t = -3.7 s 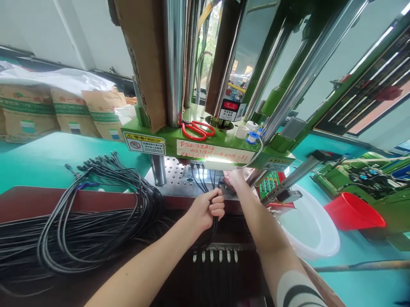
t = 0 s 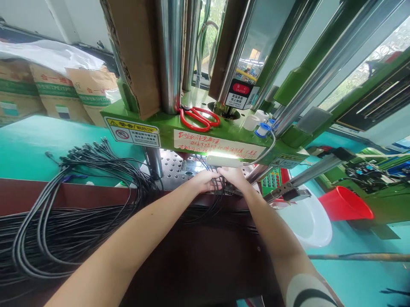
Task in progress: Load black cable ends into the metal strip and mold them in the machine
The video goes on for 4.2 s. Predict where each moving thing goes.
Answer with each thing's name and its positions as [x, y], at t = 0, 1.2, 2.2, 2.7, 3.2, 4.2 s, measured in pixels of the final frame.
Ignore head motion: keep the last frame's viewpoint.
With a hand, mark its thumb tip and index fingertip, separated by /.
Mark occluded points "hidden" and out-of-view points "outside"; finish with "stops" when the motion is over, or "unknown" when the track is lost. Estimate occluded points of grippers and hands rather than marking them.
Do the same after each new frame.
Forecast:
metal holder strip: [215, 173] [212, 166] [208, 166] hidden hidden hidden
left hand: [222, 174]/[223, 174] [201, 164]/[195, 159] [196, 163]/[195, 159] [207, 164]/[204, 161] [201, 163]/[203, 162] [209, 161]/[209, 160]
right hand: [219, 167]/[222, 171] [227, 165]/[225, 167] [222, 165]/[221, 162] [221, 166]/[219, 165] [218, 164]/[214, 164] [214, 161]/[211, 162]

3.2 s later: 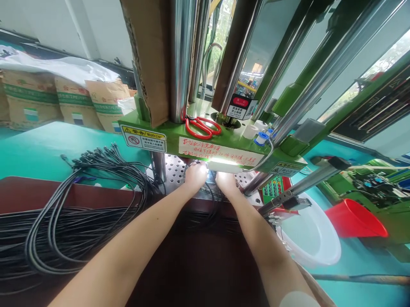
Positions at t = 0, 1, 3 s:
left hand: [202, 169]/[205, 168] [211, 168]/[211, 167] [185, 279]/[195, 266]

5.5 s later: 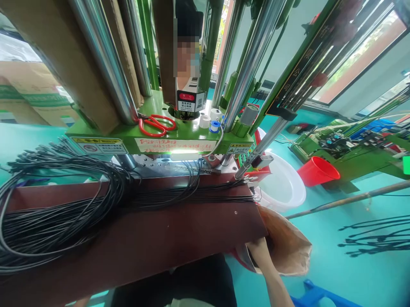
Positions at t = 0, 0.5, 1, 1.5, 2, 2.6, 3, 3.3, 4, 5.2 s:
bunch of black cables: hidden hidden hidden [221, 190] [223, 196] [231, 206] [235, 211] [236, 211] [239, 217] [224, 262]
right hand: [243, 234]/[245, 222] [243, 233]/[244, 221] [265, 222]/[260, 210] [272, 230]/[268, 219] [270, 229]/[266, 217] [240, 231]/[236, 212] [251, 206]/[245, 199] [251, 207]/[253, 209] [261, 210]/[262, 206] [221, 249]/[205, 246]

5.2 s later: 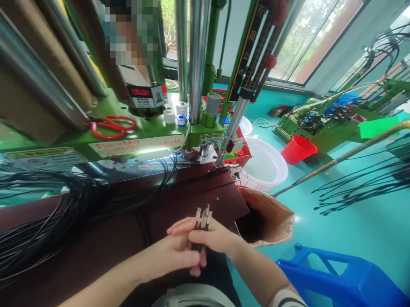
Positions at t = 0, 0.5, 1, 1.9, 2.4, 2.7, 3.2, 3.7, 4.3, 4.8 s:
metal holder strip: hidden hidden hidden [201, 176] [205, 178] [203, 179] [203, 176] [201, 177] [198, 180] [195, 183]
bunch of black cables: [197, 243] [195, 236] [187, 215] [189, 214] [192, 214] [190, 215] [187, 218] [183, 222] [183, 224] [182, 227]
left hand: [202, 256]/[203, 259] [209, 213]/[211, 223] [198, 191]/[200, 198] [205, 196]/[199, 202] [211, 200]/[204, 202] [205, 195]/[202, 200] [205, 195]/[200, 201] [189, 186]/[192, 191] [201, 194]/[194, 201] [200, 195]/[192, 201]
right hand: [193, 232]/[178, 233] [191, 207]/[174, 191] [184, 172]/[174, 172] [211, 194]/[208, 184] [214, 192]/[209, 184] [211, 193]/[207, 184] [214, 193]/[209, 185] [212, 194]/[207, 186] [211, 196]/[206, 187] [207, 200]/[203, 189]

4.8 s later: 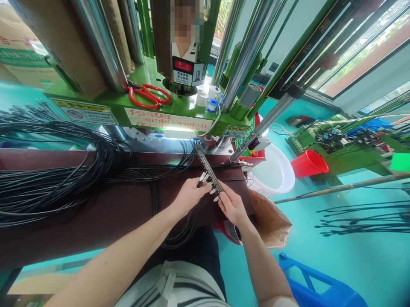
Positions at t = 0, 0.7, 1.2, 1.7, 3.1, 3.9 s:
metal holder strip: [211, 172] [213, 172] [209, 172] [212, 173] [208, 176] [208, 189]
bunch of black cables: [192, 211] [192, 210] [192, 211] [195, 211] [195, 211] [195, 222]
left hand: [215, 185]/[205, 189] [203, 176]/[201, 182] [204, 177]/[200, 182] [198, 169]/[193, 182] [195, 170]/[189, 183] [200, 187]/[190, 199]
right hand: [221, 192]/[216, 180] [224, 190]/[218, 180] [223, 191]/[216, 181] [224, 191]/[218, 181] [223, 194]/[215, 184] [225, 210]/[215, 197]

